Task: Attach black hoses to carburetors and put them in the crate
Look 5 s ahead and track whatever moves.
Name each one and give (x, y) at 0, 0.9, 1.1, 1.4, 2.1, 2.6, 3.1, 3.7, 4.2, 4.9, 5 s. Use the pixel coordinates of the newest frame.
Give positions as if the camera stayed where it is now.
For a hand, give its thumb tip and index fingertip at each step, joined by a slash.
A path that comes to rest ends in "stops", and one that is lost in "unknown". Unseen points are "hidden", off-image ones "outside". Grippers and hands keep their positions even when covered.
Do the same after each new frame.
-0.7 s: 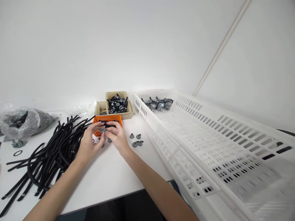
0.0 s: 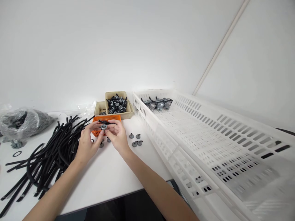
right hand: (104, 131)/(108, 123) (104, 130)/(105, 125) (104, 130)/(105, 125) (104, 130)/(106, 125) (106, 128)/(107, 126) (106, 129)/(106, 125) (106, 131)/(105, 126) (107, 131)/(105, 128) (106, 131)/(105, 128) (106, 128)/(108, 126) (107, 127)/(108, 125)

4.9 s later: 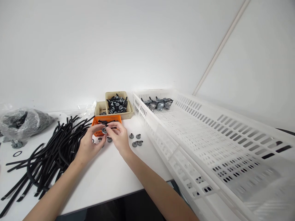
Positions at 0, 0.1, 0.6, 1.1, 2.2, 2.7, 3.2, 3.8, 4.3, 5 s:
left hand: (105, 135)/(102, 125) (105, 135)/(102, 125) (104, 135)/(99, 126) (103, 133)/(100, 124) (103, 133)/(104, 130) (102, 132)/(105, 131) (104, 135)/(106, 131) (108, 136)/(107, 137) (105, 134)/(106, 131) (105, 134)/(102, 127)

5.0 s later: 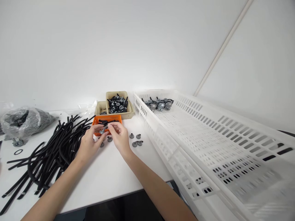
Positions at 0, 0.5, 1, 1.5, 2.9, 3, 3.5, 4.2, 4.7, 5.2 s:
small round metal carburetor part: (103, 131) (99, 130) (91, 128) (95, 132) (100, 124) (101, 123) (95, 121) stops
short black rubber hose: hidden hidden hidden hidden (110, 120) (109, 118) (104, 117) stops
left hand: (106, 133)/(102, 127) (102, 131)/(102, 128) (94, 127)/(94, 129) (98, 130)/(98, 130) (103, 124)/(103, 124) (102, 123)/(102, 123) (97, 120)/(95, 121) (101, 122)/(97, 120) (100, 122)/(97, 119) (94, 121)/(93, 118)
right hand: (109, 125)/(108, 125) (102, 127)/(101, 127) (101, 114)/(101, 117) (114, 112)/(112, 115) (115, 122)/(112, 119) (113, 119)/(109, 116) (106, 117)/(103, 116) (103, 118)/(103, 117) (105, 117)/(105, 115) (104, 117)/(104, 114)

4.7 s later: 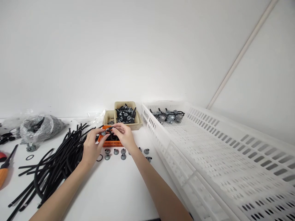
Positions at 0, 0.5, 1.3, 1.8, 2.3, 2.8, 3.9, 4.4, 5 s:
left hand: (107, 134)/(104, 131) (101, 133)/(101, 129) (103, 134)/(103, 129) (106, 134)/(106, 134) (107, 133)/(105, 130) (104, 134)/(102, 131) (103, 134)/(104, 126) (104, 133)/(105, 125) (109, 135)/(110, 133)
right hand: (113, 129)/(112, 127) (111, 129)/(111, 125) (112, 129)/(112, 128) (113, 128)/(112, 127) (111, 129)/(108, 126) (111, 129)/(108, 126) (108, 132)/(106, 130) (107, 133)/(106, 130) (113, 130)/(110, 129)

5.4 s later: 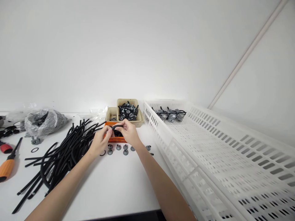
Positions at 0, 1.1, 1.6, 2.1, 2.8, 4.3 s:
small round metal carburetor part: (110, 129) (101, 129) (102, 129) (104, 128) (108, 128) (109, 128)
short black rubber hose: (118, 126) (125, 123) hidden hidden hidden hidden
short black rubber hose: hidden hidden hidden (123, 130) (115, 126) (115, 127)
left hand: (112, 129)/(112, 136) (102, 123)/(103, 129) (102, 123)/(104, 128) (105, 125)/(107, 131) (109, 128)/(111, 132) (112, 131)/(109, 126)
right hand: (115, 127)/(118, 128) (121, 122)/(122, 119) (120, 126)/(121, 137) (119, 128)/(121, 132) (117, 126)/(115, 125) (115, 125)/(114, 124)

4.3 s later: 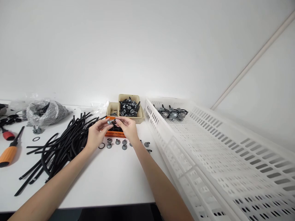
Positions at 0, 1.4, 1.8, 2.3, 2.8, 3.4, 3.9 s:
small round metal carburetor part: (110, 122) (113, 125) (114, 128) (114, 128) (114, 128) (108, 123) (110, 127)
left hand: (113, 125)/(109, 120) (113, 128)/(114, 122) (115, 131)/(115, 125) (114, 131)/(115, 124) (114, 130)/(116, 125) (111, 126)/(109, 118) (113, 128)/(109, 126)
right hand: (116, 119)/(115, 118) (117, 119)/(117, 128) (116, 121)/(117, 130) (115, 121)/(115, 130) (115, 121)/(112, 129) (118, 120)/(118, 118) (114, 123)/(116, 115)

